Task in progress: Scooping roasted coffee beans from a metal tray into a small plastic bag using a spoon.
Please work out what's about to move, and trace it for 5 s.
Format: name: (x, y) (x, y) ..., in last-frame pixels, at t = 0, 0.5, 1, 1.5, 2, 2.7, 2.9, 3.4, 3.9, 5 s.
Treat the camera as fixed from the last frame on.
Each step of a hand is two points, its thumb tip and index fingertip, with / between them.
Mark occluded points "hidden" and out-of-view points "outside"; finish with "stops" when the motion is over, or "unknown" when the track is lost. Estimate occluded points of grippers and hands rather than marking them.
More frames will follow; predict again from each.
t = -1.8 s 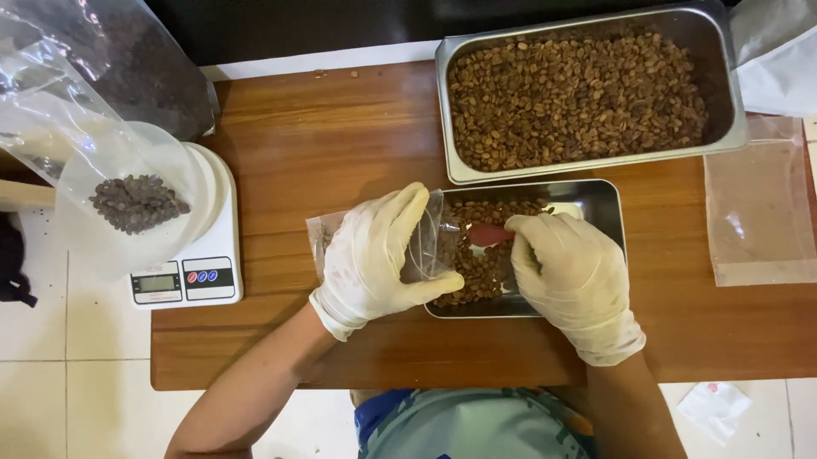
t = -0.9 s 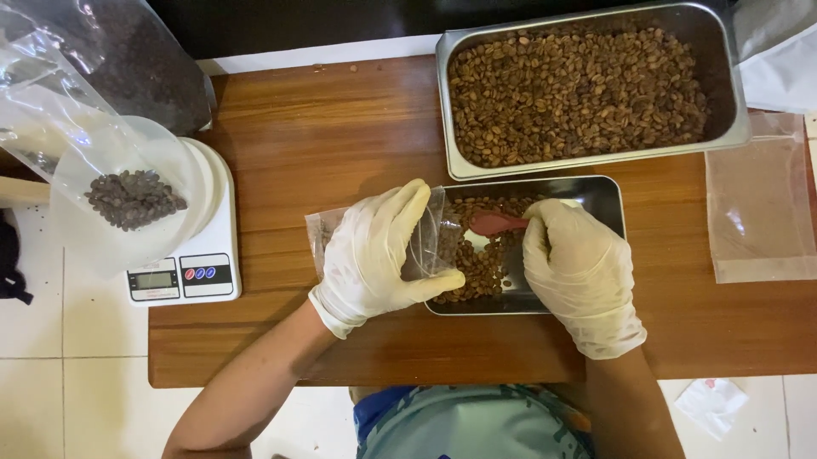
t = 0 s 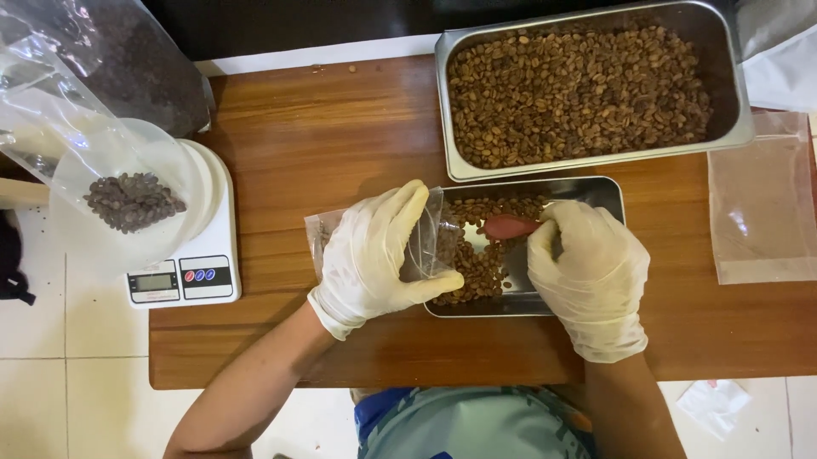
red plastic spoon: (516, 227) (510, 217) (530, 209) (566, 207) (514, 240) (578, 230) (566, 236) (551, 225) (515, 206) (491, 213)
left hand: (462, 277)/(423, 187) (456, 276)/(420, 185) (456, 270)/(418, 179) (451, 267)/(414, 180) (455, 262)/(415, 178) stops
right hand: (566, 232)/(549, 238) (545, 216)/(529, 214) (562, 220)/(552, 226) (601, 221)/(589, 207) (540, 259)/(533, 244) (594, 245)/(596, 246) (580, 260)/(579, 261) (587, 244)/(583, 245) (554, 212)/(558, 226) (536, 210)/(527, 220)

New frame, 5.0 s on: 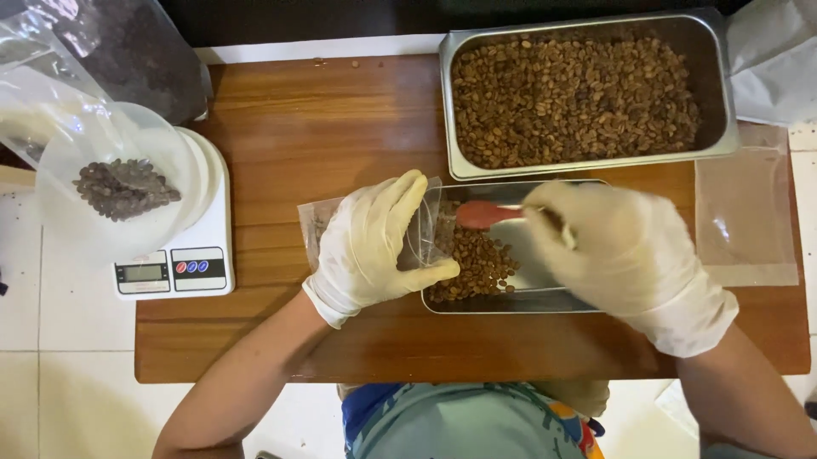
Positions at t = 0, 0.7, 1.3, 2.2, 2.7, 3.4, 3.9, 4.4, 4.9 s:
red plastic spoon: (492, 214) (521, 208) (516, 215) (516, 213) (516, 207) (520, 212) (503, 222) (510, 206) (512, 196)
right hand: (536, 212)/(526, 222) (563, 218)/(570, 210) (546, 208)/(558, 219) (535, 223)/(571, 224) (569, 217)/(575, 219) (552, 213)/(587, 227) (511, 235)/(550, 231) (574, 221)/(579, 216) (542, 206)/(578, 216)

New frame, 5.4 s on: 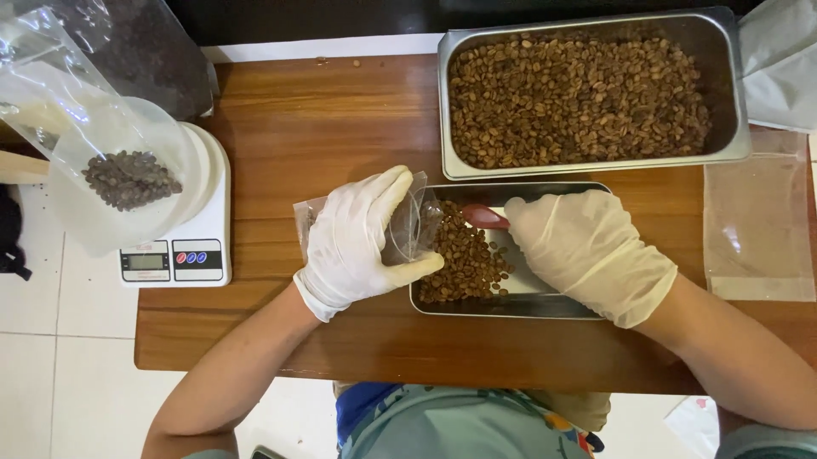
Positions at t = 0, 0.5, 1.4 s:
red plastic spoon: (492, 219) (505, 202) (488, 217)
right hand: (513, 227)/(539, 229) (496, 227)/(576, 217) (487, 221)/(538, 231)

